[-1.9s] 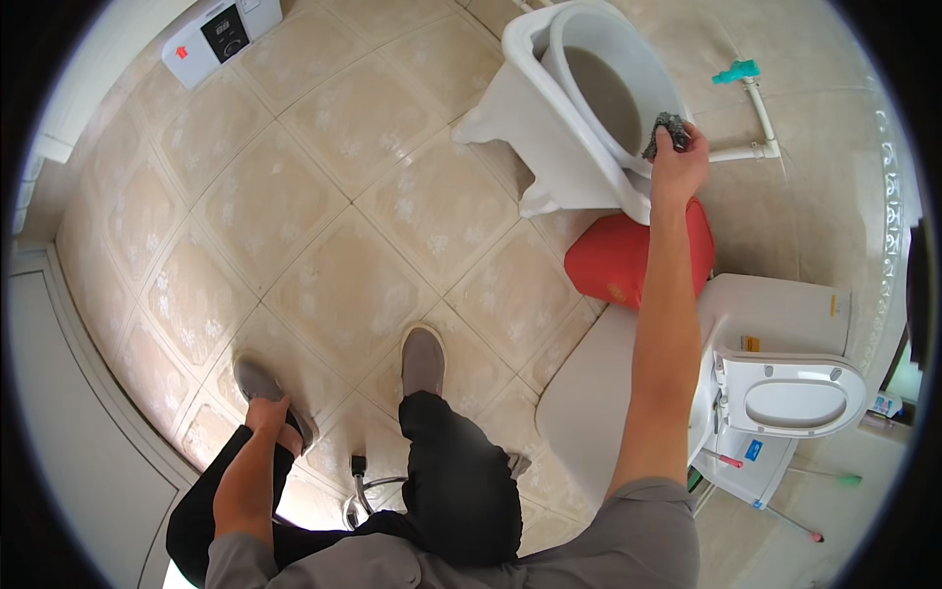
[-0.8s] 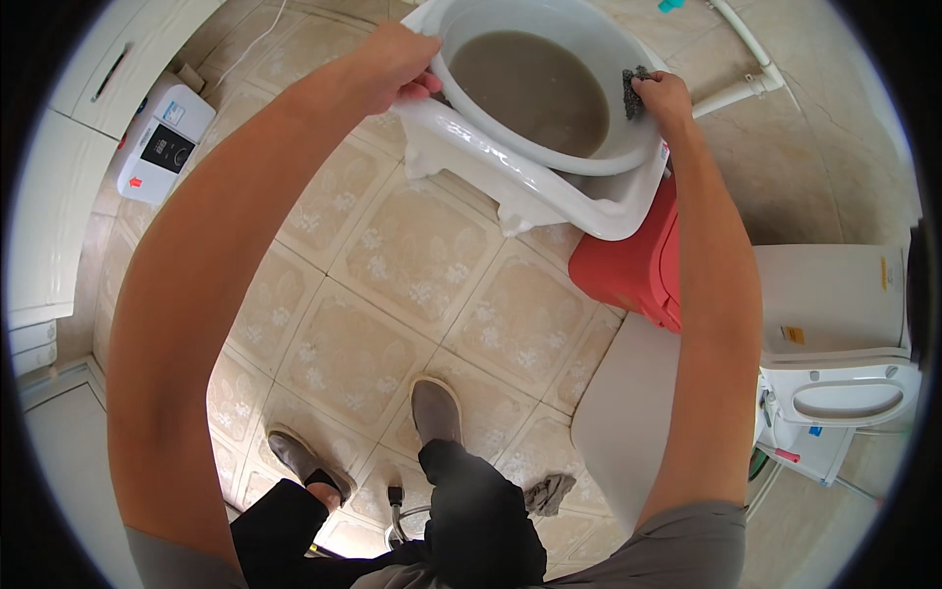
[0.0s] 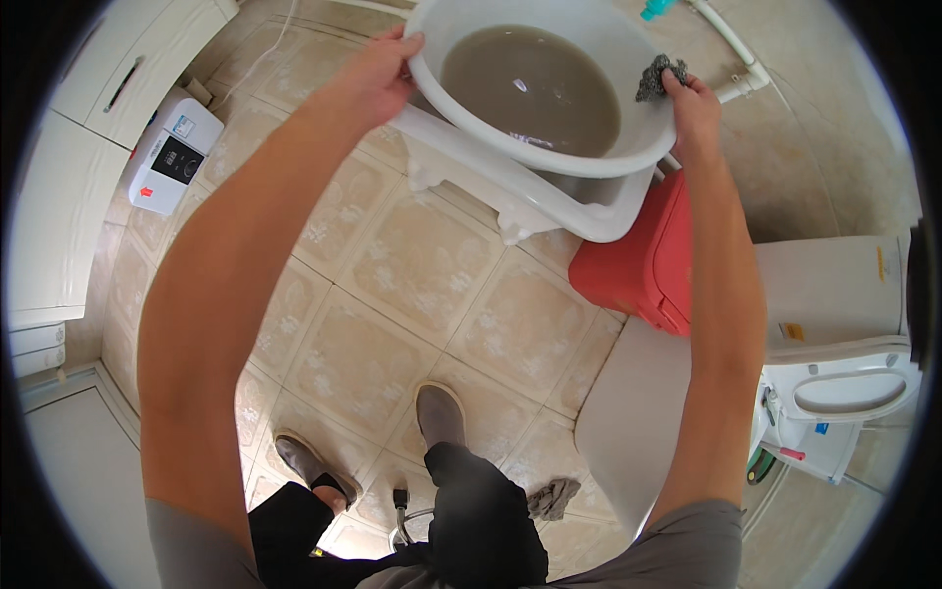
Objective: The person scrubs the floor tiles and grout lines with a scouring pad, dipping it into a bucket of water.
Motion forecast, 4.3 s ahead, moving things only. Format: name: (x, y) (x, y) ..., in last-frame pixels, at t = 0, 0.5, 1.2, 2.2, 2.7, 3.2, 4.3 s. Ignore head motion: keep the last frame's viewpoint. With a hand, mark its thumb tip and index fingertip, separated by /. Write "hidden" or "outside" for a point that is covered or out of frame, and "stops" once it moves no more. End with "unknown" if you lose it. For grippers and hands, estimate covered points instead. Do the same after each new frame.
white plastic basin: (542, 74) (474, 59) (293, 371) (314, 416) (314, 416) (314, 416) (247, 373)
steel wool scouring pad: (659, 77) (638, 61) (372, 337) (420, 391) (404, 433) (356, 397) (269, 403)
left hand: (420, 29)/(432, 25) outside/(305, 2) (210, 403)/(211, 386) (262, 479)/(253, 459) (320, 583)/(313, 573) (286, 494)/(284, 481) (262, 427)/(266, 416)
right hand: (663, 69)/(661, 71) (642, 47)/(641, 51) (366, 339)/(377, 322) (416, 385)/(415, 377) (400, 434)/(398, 421) (355, 404)/(350, 387) (275, 404)/(269, 402)

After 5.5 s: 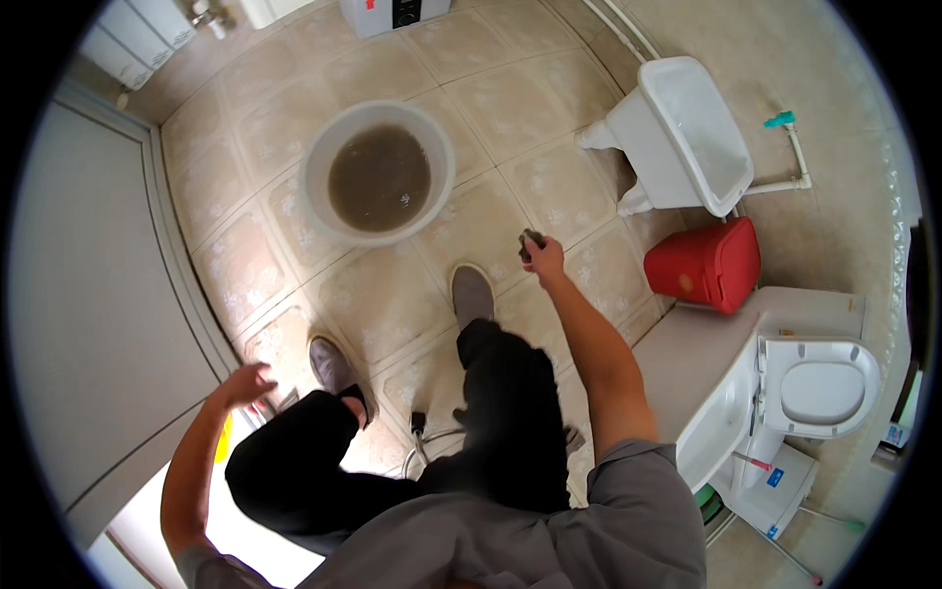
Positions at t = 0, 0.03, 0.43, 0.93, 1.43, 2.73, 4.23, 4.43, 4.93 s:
steel wool scouring pad: (530, 243) (534, 245) (545, 190) (534, 178) (521, 194) (569, 254) (611, 230) (581, 239) (588, 241)
left hand: (275, 384)/(267, 367) (286, 385)/(277, 368) (356, 377)/(340, 395) (348, 386)/(314, 399) (352, 386)/(319, 399) (348, 388)/(315, 402) (349, 385)/(323, 396) (339, 391)/(314, 401) (347, 388)/(321, 401)
right hand: (525, 238)/(527, 242) (530, 237)/(535, 239) (537, 189)/(544, 183) (532, 173)/(534, 171) (531, 179)/(533, 180) (569, 244)/(574, 245) (609, 227)/(610, 230) (582, 234)/(583, 237) (594, 242)/(596, 242)

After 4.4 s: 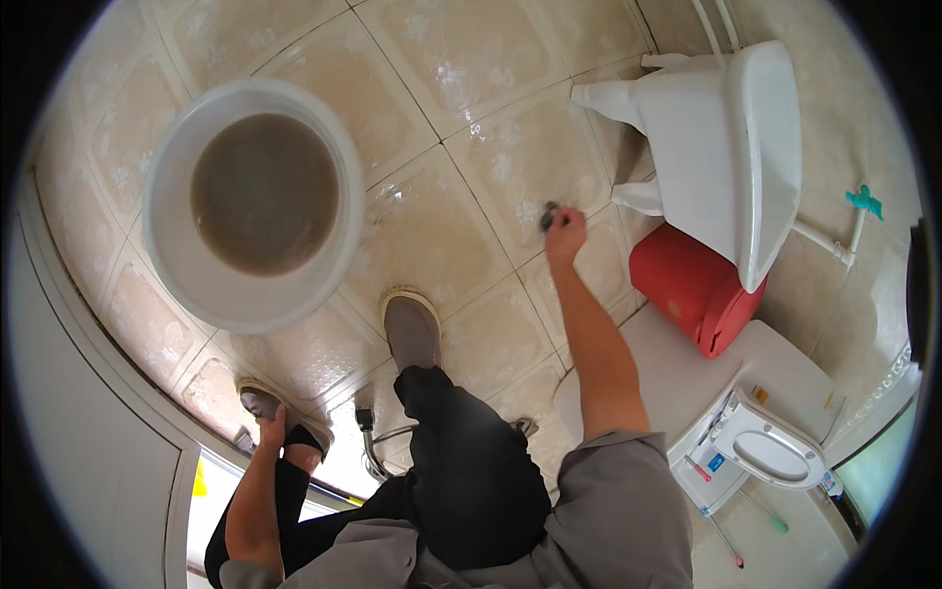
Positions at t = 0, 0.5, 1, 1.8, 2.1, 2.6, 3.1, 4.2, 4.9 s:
steel wool scouring pad: (549, 216) (558, 220) (547, 268) (527, 252) (539, 243) (464, 258) (443, 180) (436, 170) (425, 167)
right hand: (552, 210)/(553, 214) (567, 223)/(569, 223) (548, 257)/(552, 257) (532, 247)/(536, 246) (540, 242)/(546, 243) (473, 249)/(476, 245) (453, 191)/(456, 182) (429, 175)/(430, 174) (376, 217)/(378, 217)

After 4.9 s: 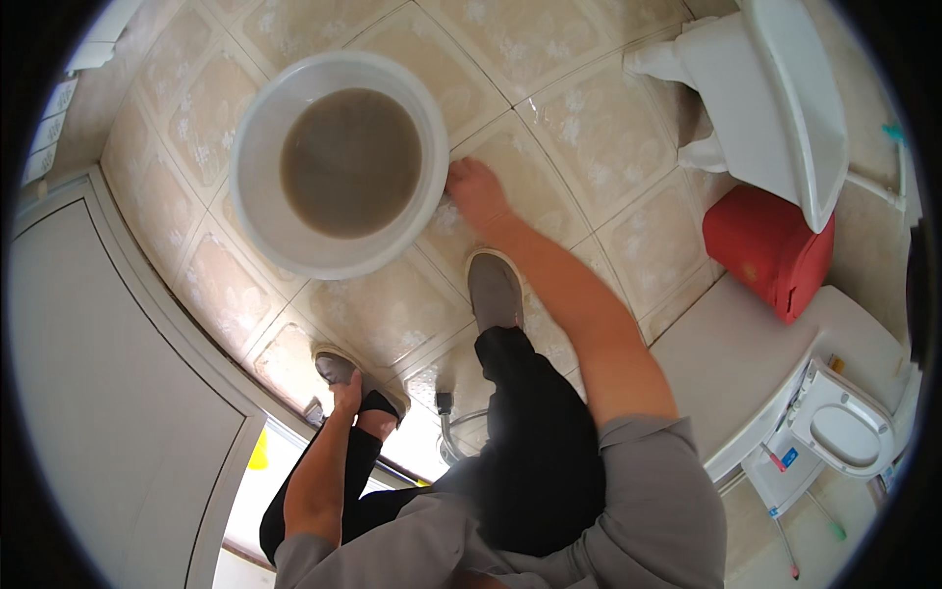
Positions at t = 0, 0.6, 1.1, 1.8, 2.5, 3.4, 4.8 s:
steel wool scouring pad: (497, 134) (488, 132) (504, 133) (459, 135) hidden (571, 237) (609, 313)
left hand: (359, 367)/(327, 384) (358, 368)/(327, 386) (359, 367)/(330, 384) (359, 368)/(327, 385) (363, 369)/(332, 386) (360, 363)/(327, 381) (340, 359)/(332, 370)
right hand: (453, 181)/(455, 182) (487, 139)/(490, 139) (508, 141)/(509, 141) (471, 141)/(472, 141) (458, 154)/(460, 156) (577, 231)/(578, 228) (606, 306)/(610, 305)

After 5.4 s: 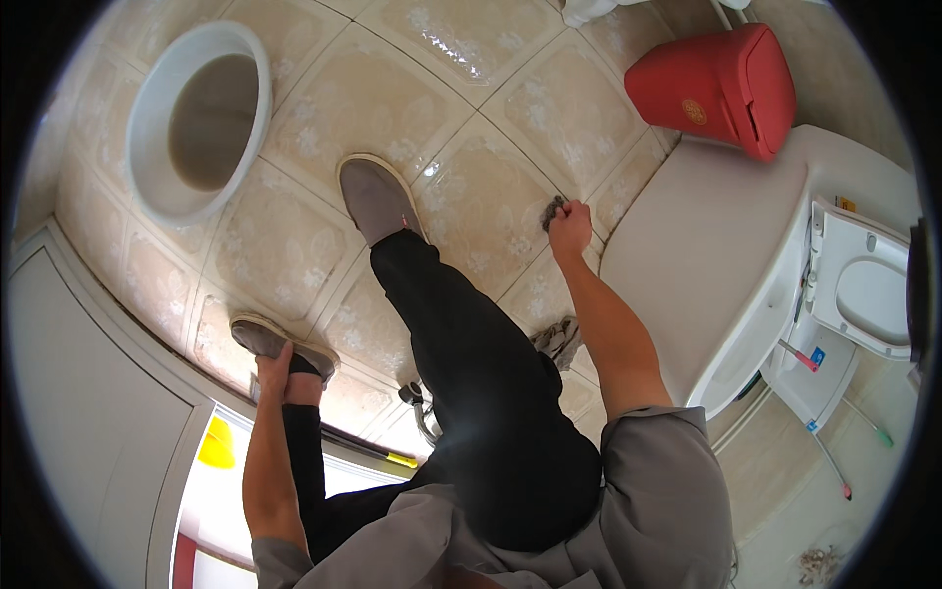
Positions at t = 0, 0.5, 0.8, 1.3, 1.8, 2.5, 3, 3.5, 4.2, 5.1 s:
steel wool scouring pad: (553, 212) (559, 215) (614, 196) (567, 219) (550, 244) (540, 182) (530, 171) (521, 251) hidden (433, 98)
left hand: (289, 341)/(276, 349) (289, 343)/(281, 350) (289, 342)/(283, 352) (286, 343)/(279, 351) (281, 346)/(275, 353) (308, 353)/(267, 355) (307, 349)/(282, 360) (318, 336)/(300, 337) (311, 327)/(274, 339) (299, 340)/(275, 362)
right hand: (558, 206)/(561, 206) (560, 205)/(563, 201) (615, 196)/(616, 196) (580, 213)/(582, 214) (561, 233)/(564, 234) (547, 177)/(552, 181) (541, 171)/(546, 169) (519, 247)/(524, 244) (535, 227)/(547, 227) (430, 114)/(438, 109)

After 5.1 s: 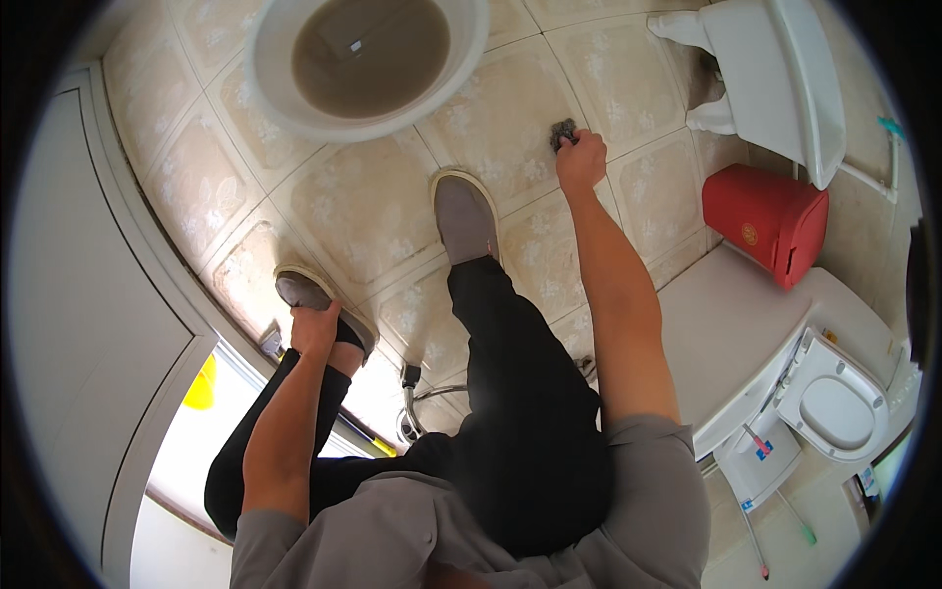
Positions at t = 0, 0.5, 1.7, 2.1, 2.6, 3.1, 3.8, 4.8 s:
white plastic basin: (369, 53) (369, 53) (369, 53) (362, 39) (408, 39) (574, 132) (627, 212) (611, 194)
steel wool scouring pad: (562, 134) (522, 94) (495, 58) (460, 84) (512, 189) (536, 247) (535, 282) (653, 200)
left hand: (338, 303)/(298, 316) (341, 298)/(296, 314) (307, 123)/(332, 140) (302, 126)/(309, 123) (342, 118)/(346, 115) (506, 179)/(503, 172) (562, 240)/(544, 220) (338, 343)/(310, 326)
right hand: (554, 147)/(561, 146) (513, 105)/(522, 105) (498, 62)/(504, 59) (466, 90)/(470, 84) (511, 196)/(524, 181) (535, 251)/(550, 240) (535, 287)/(544, 272) (652, 204)/(650, 207)

